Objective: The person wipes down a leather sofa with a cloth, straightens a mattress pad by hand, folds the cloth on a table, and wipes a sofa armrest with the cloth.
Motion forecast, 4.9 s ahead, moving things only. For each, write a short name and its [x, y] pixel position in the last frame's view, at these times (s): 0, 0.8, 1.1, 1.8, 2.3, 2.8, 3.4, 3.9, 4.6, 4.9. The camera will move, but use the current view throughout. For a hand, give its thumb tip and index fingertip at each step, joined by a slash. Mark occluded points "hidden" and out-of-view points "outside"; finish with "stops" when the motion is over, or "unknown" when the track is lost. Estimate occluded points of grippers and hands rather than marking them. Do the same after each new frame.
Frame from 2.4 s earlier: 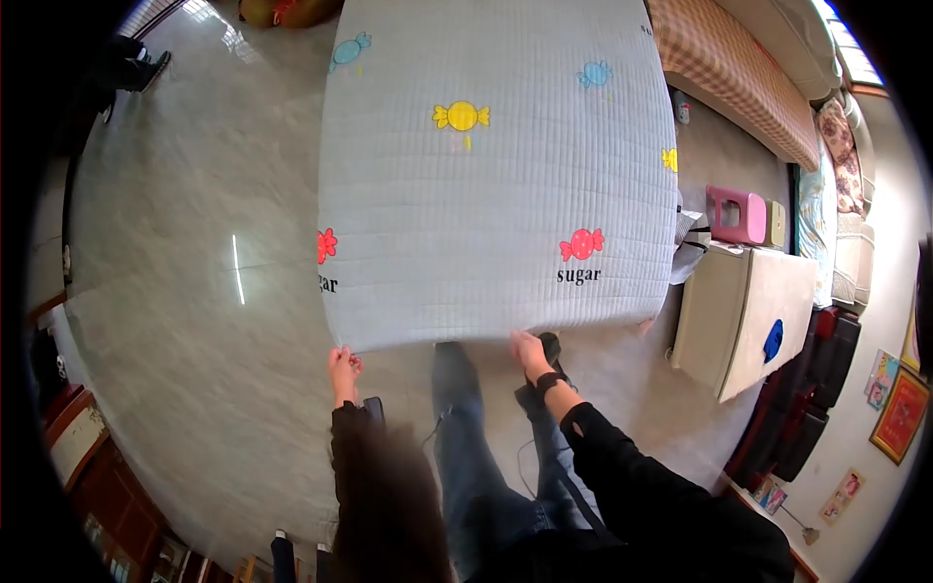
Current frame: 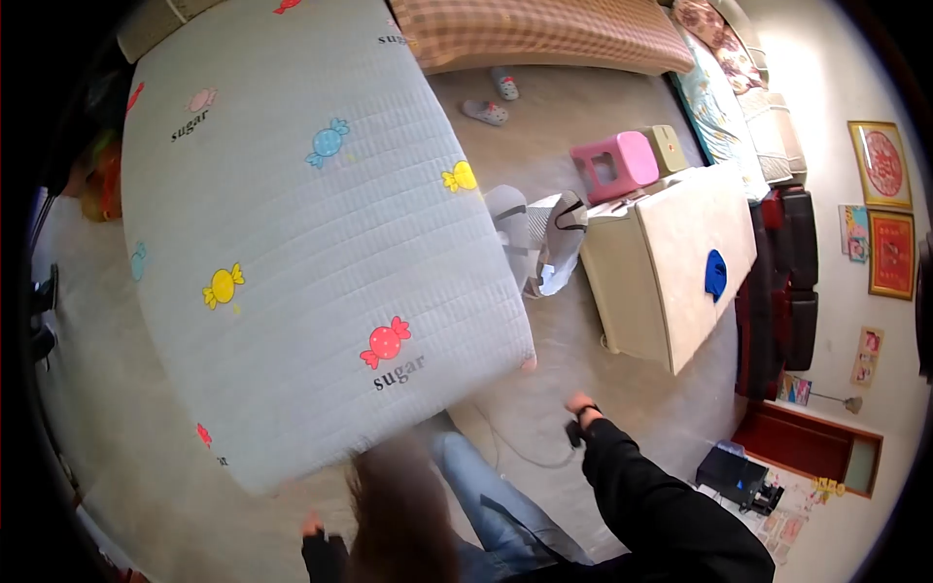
left hand: [313, 507]/[295, 497] [276, 329]/[245, 307] [335, 435]/[315, 406] [345, 449]/[353, 448] [340, 450]/[345, 452] [352, 474]/[356, 480] [360, 463]/[364, 465] [415, 392]/[417, 404] [425, 423]/[430, 425] [423, 436]/[431, 430]
right hand: [563, 403]/[570, 397] [286, 305]/[274, 262] [410, 387]/[395, 353] [473, 368]/[468, 381] [480, 376]/[484, 389] [501, 395]/[500, 409] [492, 389]/[493, 401] [519, 338]/[527, 337] [555, 348]/[558, 352] [546, 352]/[548, 357]

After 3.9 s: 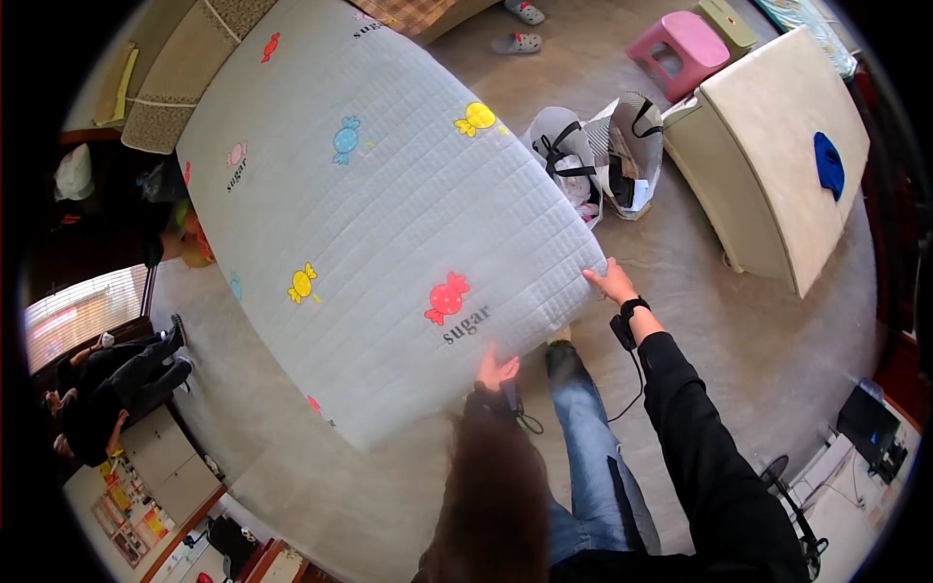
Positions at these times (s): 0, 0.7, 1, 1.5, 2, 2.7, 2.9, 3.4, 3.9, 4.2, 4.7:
light blue candy-print mattress pad: [338, 216] [347, 205] [340, 206] [335, 217] [329, 227] [699, 140] stops
left hand: [490, 341]/[500, 353] [498, 372]/[505, 374] [493, 386]/[503, 379] [507, 361]/[515, 361] [452, 407]/[453, 401] [423, 411]/[420, 409] [357, 399]/[337, 391] [433, 487]/[418, 476] [396, 498]/[391, 495] [486, 452]/[483, 444] [645, 426]/[640, 418]
right hand: [585, 270]/[602, 266] [623, 276]/[629, 281] [619, 281]/[625, 287] [611, 280]/[618, 280] [541, 338]/[541, 339] [475, 359]/[480, 357] [396, 367]/[381, 347] [602, 468]/[599, 458] [619, 512]/[622, 505] [627, 506]/[625, 504] [677, 520]/[670, 520]

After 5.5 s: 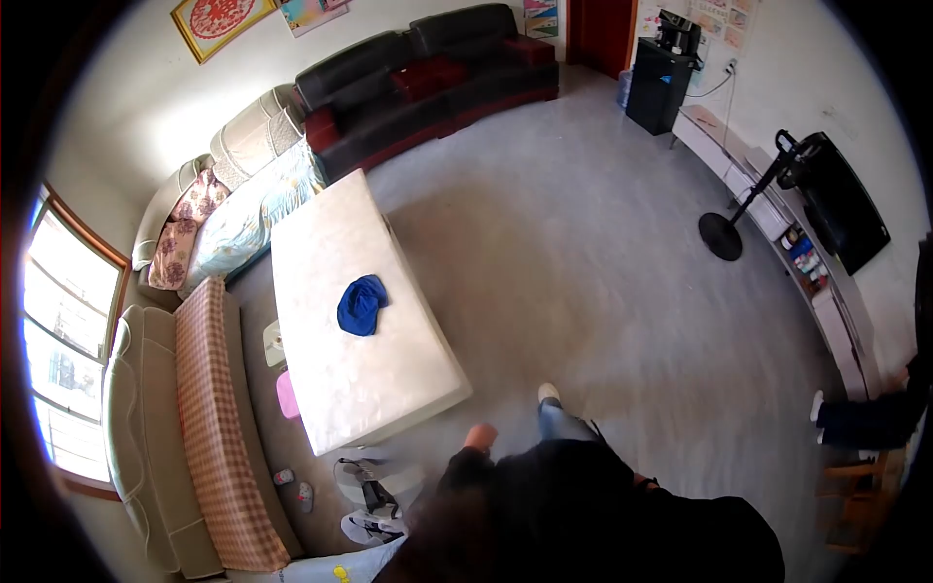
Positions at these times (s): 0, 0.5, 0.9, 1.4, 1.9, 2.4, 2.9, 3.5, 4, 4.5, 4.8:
dark blue cloth: [362, 305] [362, 305] [362, 305] [362, 305] [362, 305] [362, 305] [367, 312] [333, 277] [294, 200] [347, 226] [367, 233]
left hand: [492, 440]/[492, 439] [474, 394]/[473, 389] [442, 365]/[440, 362] [407, 306]/[408, 310] [411, 273]/[415, 275] [410, 304]/[412, 304] [469, 268]/[469, 269] [405, 268]/[405, 270] [328, 242]/[338, 241] [362, 245]/[360, 249] [416, 248]/[415, 256]
right hand: [620, 481]/[621, 481] [600, 313]/[600, 316] [563, 289]/[569, 292] [504, 221]/[506, 223] [381, 194]/[384, 195] [344, 272]/[352, 275] [370, 288]/[373, 287] [327, 257]/[330, 259] [299, 187]/[300, 191] [321, 180]/[325, 183] [323, 180]/[326, 182]

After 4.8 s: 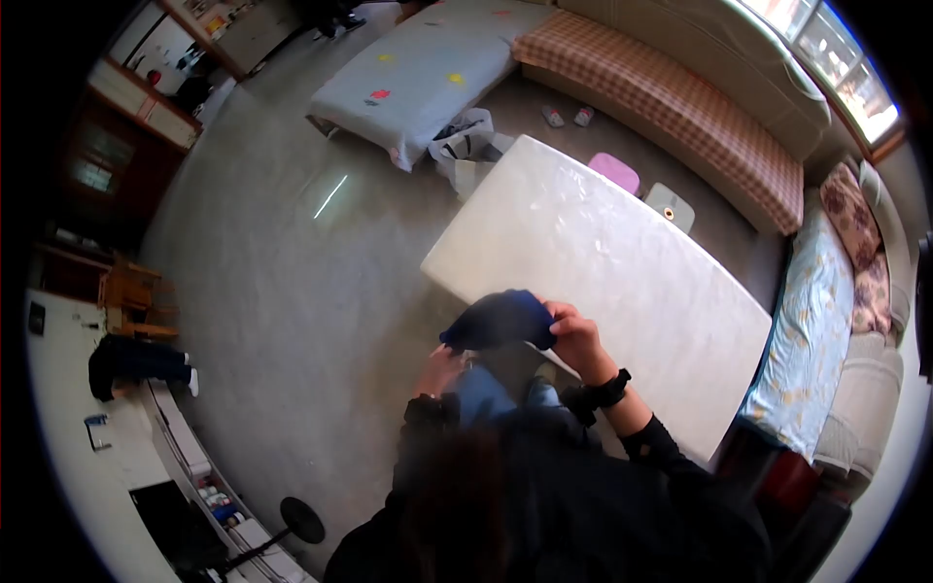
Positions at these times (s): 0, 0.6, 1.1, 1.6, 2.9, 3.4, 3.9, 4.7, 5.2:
dark blue cloth: [500, 321] [523, 346] [582, 404] [684, 392] [741, 439] [736, 435] [724, 401] [704, 394] [682, 389]
left hand: [458, 348]/[462, 342] [442, 293]/[446, 299] [548, 320]/[549, 318] [626, 351]/[623, 353] [733, 405]/[732, 410] [727, 399]/[726, 402] [681, 399]/[673, 405] [649, 416]/[643, 422] [644, 423]/[640, 423]
right hand: [559, 329]/[551, 330] [606, 380]/[605, 380] [653, 434]/[650, 432] [733, 426]/[730, 428] [738, 466]/[750, 455] [757, 435]/[768, 420] [741, 428]/[749, 420] [738, 404]/[743, 396] [699, 395]/[705, 387]

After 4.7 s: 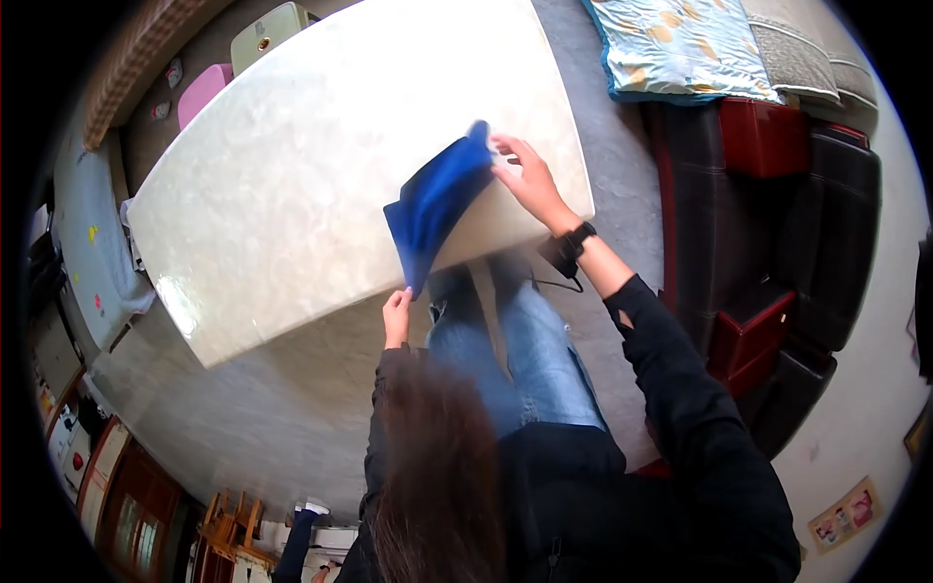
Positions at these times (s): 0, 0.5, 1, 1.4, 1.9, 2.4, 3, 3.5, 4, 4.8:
dark blue cloth: [436, 201] [429, 199] [437, 186] [421, 108] [456, 182] [452, 159] [446, 134] [462, 210] [457, 174] [449, 173]
left hand: [409, 287]/[412, 301] [423, 289]/[423, 289] [330, 242]/[336, 245] [276, 158]/[282, 154] [386, 237]/[387, 245] [342, 172]/[348, 179] [367, 205]/[367, 212] [396, 278]/[395, 288] [339, 157]/[335, 158] [424, 198]/[424, 157]
right hand: [498, 168]/[496, 146] [458, 182]/[462, 158] [494, 170]/[494, 146] [535, 88]/[509, 47] [527, 201]/[531, 202] [549, 114]/[544, 118] [549, 150]/[544, 155] [548, 234]/[548, 240] [524, 136]/[524, 130] [466, 192]/[450, 159]

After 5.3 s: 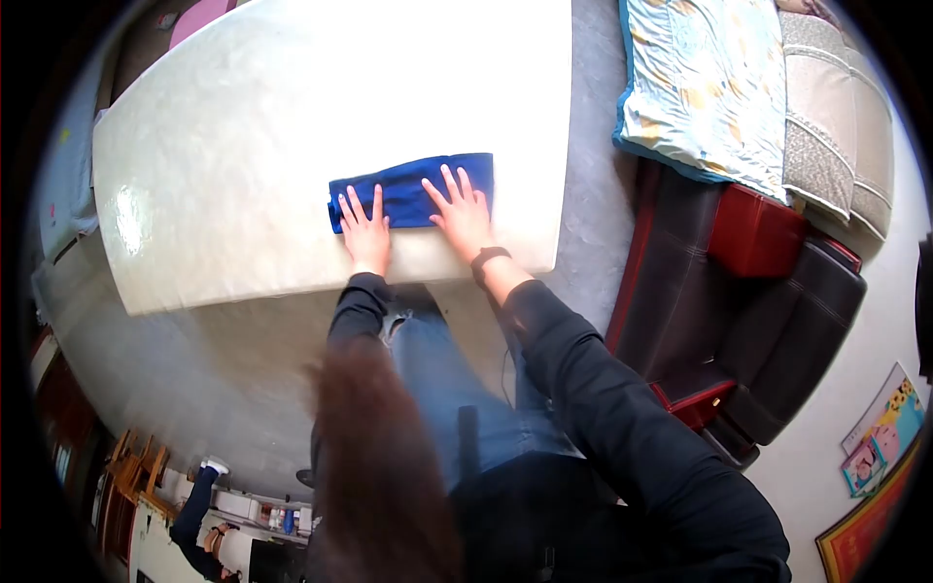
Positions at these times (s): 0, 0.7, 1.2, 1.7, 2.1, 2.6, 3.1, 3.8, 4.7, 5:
dark blue cloth: [411, 192] [469, 255] [275, 211] [308, 218] [485, 210] [518, 207] [327, 263] [327, 247] outside [495, 48]
left hand: [385, 217]/[379, 183] [438, 283]/[445, 267] [270, 258]/[265, 242] [310, 266]/[301, 256] [485, 259]/[473, 250] [512, 254]/[503, 244] [351, 298]/[335, 291] [369, 273]/[351, 277] [507, 23]/[501, 12] [466, 71]/[466, 56]
right hand: [433, 217]/[425, 181] [506, 265]/[491, 247] [286, 194]/[275, 195] [321, 210]/[310, 212] [499, 203]/[486, 203] [534, 194]/[517, 196] [325, 246]/[315, 255] [321, 243]/[315, 251] outside [532, 48]/[517, 35]

